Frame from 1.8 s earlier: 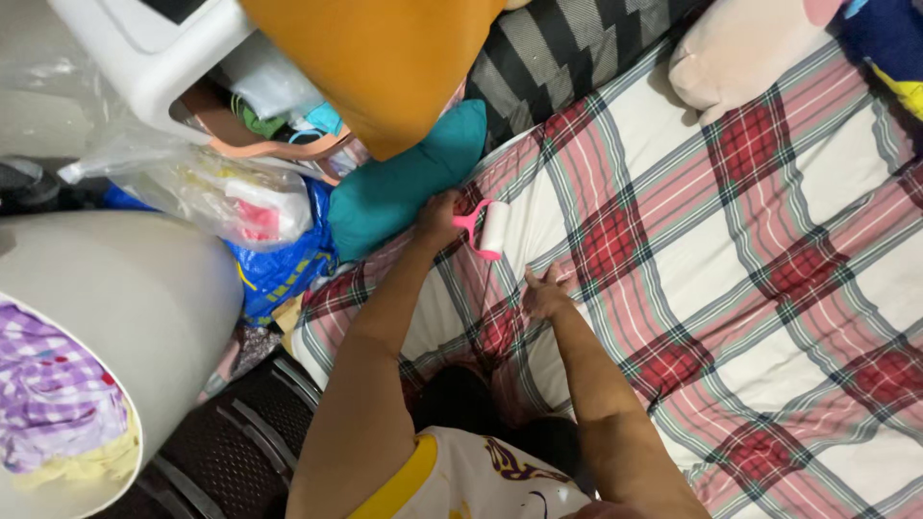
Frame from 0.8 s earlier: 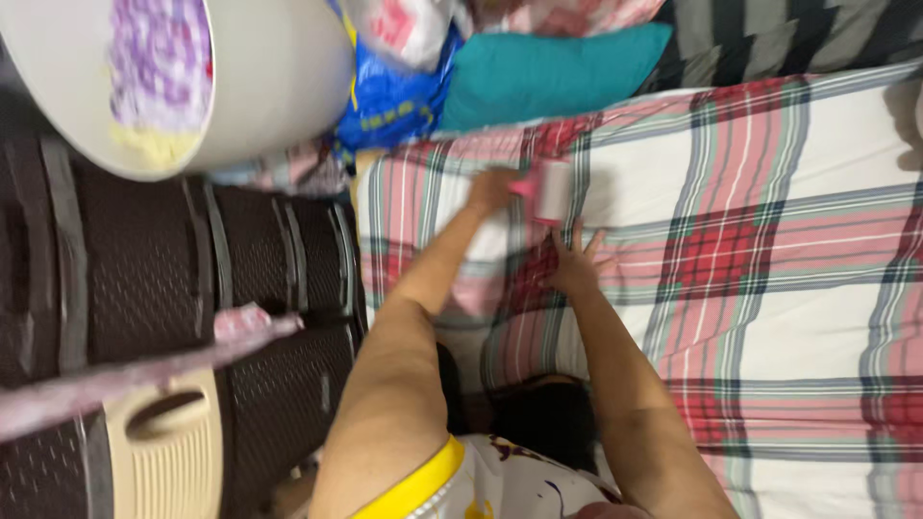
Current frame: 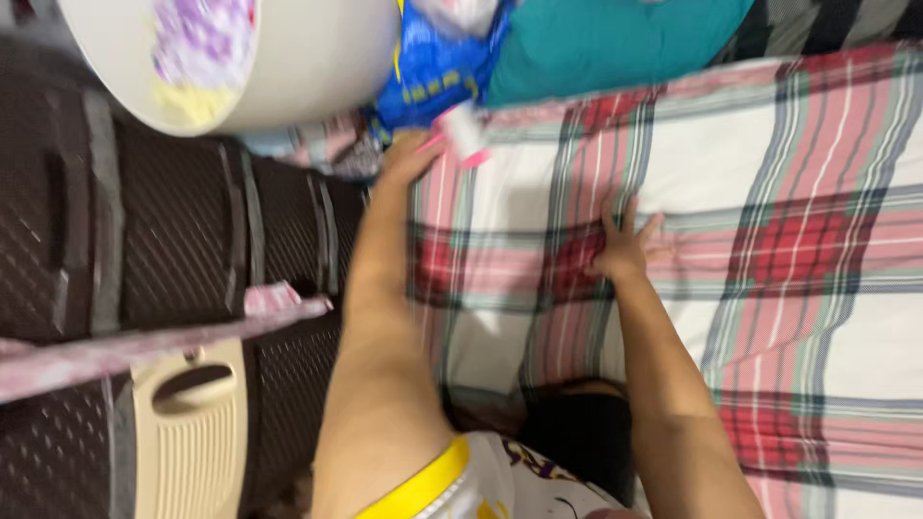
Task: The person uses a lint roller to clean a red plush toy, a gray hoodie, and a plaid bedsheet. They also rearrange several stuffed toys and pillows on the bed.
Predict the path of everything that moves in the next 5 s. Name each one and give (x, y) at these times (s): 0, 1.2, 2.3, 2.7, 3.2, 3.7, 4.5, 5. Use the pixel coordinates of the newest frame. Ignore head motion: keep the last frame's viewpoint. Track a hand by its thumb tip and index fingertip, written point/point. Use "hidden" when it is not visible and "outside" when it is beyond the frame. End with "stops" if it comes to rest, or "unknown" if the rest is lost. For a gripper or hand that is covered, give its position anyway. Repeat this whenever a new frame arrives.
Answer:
pink lint roller: (457, 136) (409, 193) (472, 320) (564, 349) (448, 353) (475, 375) (421, 420) (442, 504)
left hand: (454, 140)/(449, 132) (422, 211)/(418, 212) (455, 327)/(460, 311) (534, 349)/(540, 334) (434, 363)/(442, 350) (449, 377)/(455, 366) (417, 431)/(421, 417) (436, 514)/(452, 491)
right hand: (585, 271)/(603, 198) (419, 345)/(441, 315) (400, 396)/(412, 366) (484, 425)/(514, 409) (498, 434)/(517, 402) (439, 463)/(471, 457) outside outside

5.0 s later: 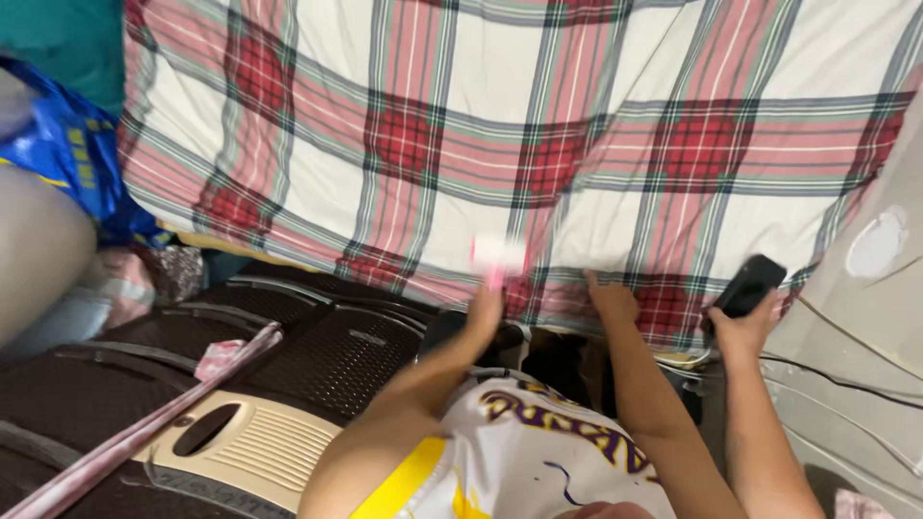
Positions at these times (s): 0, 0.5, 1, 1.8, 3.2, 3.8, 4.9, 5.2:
pink lint roller: (499, 259) (562, 86) (601, 53) (663, 214) (787, 88) (631, 249) (438, 263) (228, 246)
left hand: (497, 260)/(499, 255) (562, 133)/(556, 138) (608, 87)/(595, 90) (666, 225)/(657, 219) (787, 123)/(768, 130) (621, 273)/(613, 266) (416, 266)/(399, 255) (240, 252)/(222, 250)
right hand: (588, 268)/(609, 284) (613, 269)/(613, 273) (648, 251)/(653, 267) (698, 260)/(697, 272) (804, 244)/(798, 252) (736, 275)/(735, 279) (477, 262)/(456, 225) (463, 243)/(457, 207)

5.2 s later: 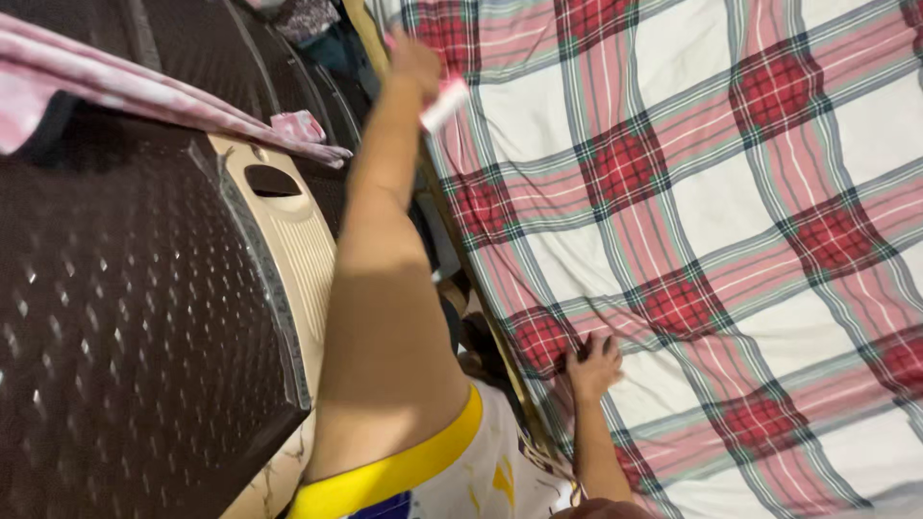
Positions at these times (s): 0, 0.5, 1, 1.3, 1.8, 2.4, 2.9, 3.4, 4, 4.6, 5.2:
pink lint roller: (441, 99) (505, 127) (504, 174) outside outside outside (315, 43) (296, 58) (311, 73) (308, 107) (335, 177)
red and white plaid bedsheet: (692, 238) (692, 238) (692, 238) (692, 238) (692, 238) (528, 60) (514, 59) (508, 62) (526, 87) (565, 135) (558, 277)
left hand: (441, 117)/(431, 92) (475, 133)/(468, 110) (483, 156)/(473, 139) outside outside (315, 15)/(308, 13) (317, 49)/(316, 56) (296, 77)/(296, 80) (314, 89)/(315, 94) (333, 132)/(338, 133) (360, 185)/(353, 165)
right hand: (562, 341)/(592, 321) (549, 298)/(582, 275) (539, 219)/(572, 192) (493, 177)/(514, 143) (367, 123)/(384, 85) (371, 83)/(386, 90) (344, 64)/(365, 59) (316, 59)/(328, 69) (354, 142)/(349, 132) (376, 243)/(373, 237) (444, 360)/(440, 349)

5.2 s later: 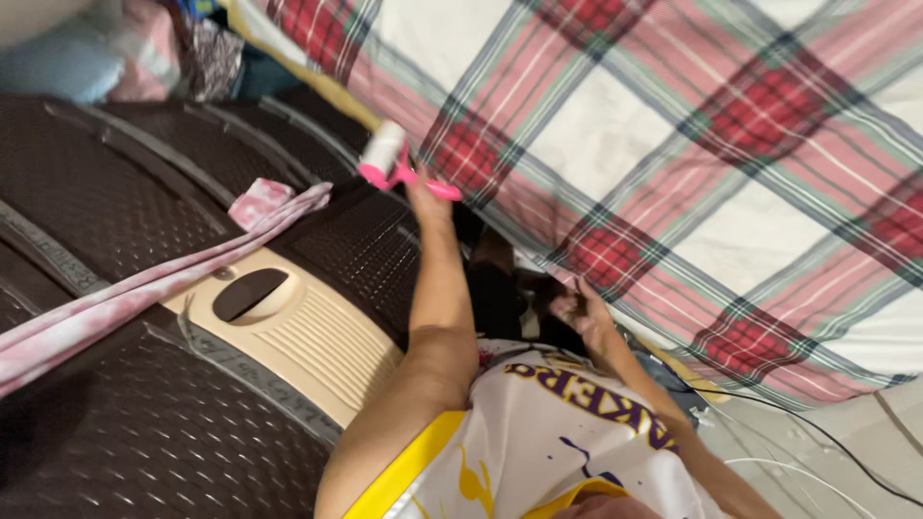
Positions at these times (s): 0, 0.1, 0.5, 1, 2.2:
pink lint roller: (389, 163) (397, 177) (440, 164) (547, 125) (480, 177)
red and white plaid bedsheet: (649, 166) (642, 175) (667, 179) (756, 95) (806, 174)
left hand: (416, 159)/(400, 145) (425, 165)/(421, 152) (461, 171)/(467, 168) (574, 126)/(583, 126) (498, 178)/(487, 167)
right hand: (568, 293)/(559, 285) (571, 295)/(564, 284) (613, 325)/(601, 319) (719, 349)/(708, 341) (686, 379)/(638, 365)

